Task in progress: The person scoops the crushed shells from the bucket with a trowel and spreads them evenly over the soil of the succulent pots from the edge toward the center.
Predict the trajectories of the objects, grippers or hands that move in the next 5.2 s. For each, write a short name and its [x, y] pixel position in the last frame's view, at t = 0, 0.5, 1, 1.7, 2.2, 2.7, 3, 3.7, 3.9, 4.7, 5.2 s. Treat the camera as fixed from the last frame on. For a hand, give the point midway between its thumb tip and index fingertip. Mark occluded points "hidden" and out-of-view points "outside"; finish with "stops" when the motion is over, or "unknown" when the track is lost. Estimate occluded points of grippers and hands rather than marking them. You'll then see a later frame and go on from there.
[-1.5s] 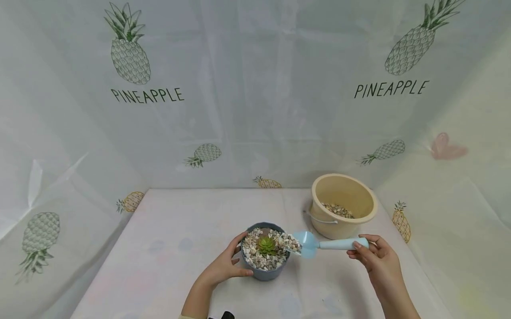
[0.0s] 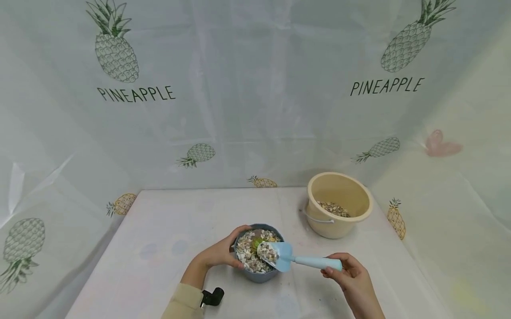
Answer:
light blue trowel: [295, 259] [298, 260] [296, 263] [294, 262] [288, 257] [278, 254] [273, 251] [266, 236] [268, 232] [271, 235] [272, 237]
left hand: [250, 248] [242, 252] [241, 253] [246, 252] [250, 254] stops
right hand: [329, 266] [332, 262] [331, 261] [329, 261] [322, 254] [307, 247] [298, 244] [282, 226] [284, 222] [286, 224] [286, 230]

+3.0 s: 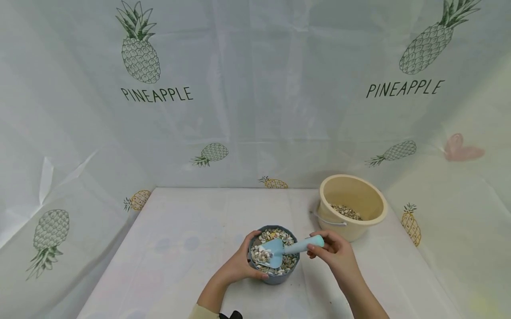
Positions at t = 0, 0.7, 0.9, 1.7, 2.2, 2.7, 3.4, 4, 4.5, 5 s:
light blue trowel: [287, 250] [279, 235] [281, 231] [285, 234] [285, 236] [290, 231] [309, 230] [348, 218] [369, 213] [363, 215]
left hand: [266, 254] [264, 252] [264, 252] [265, 253] [264, 252] [265, 251] [265, 252] [263, 253] [257, 254] [252, 257]
right hand: [311, 244] [295, 226] [297, 222] [300, 224] [300, 229] [307, 226] [335, 225] [381, 218] [401, 218] [382, 220]

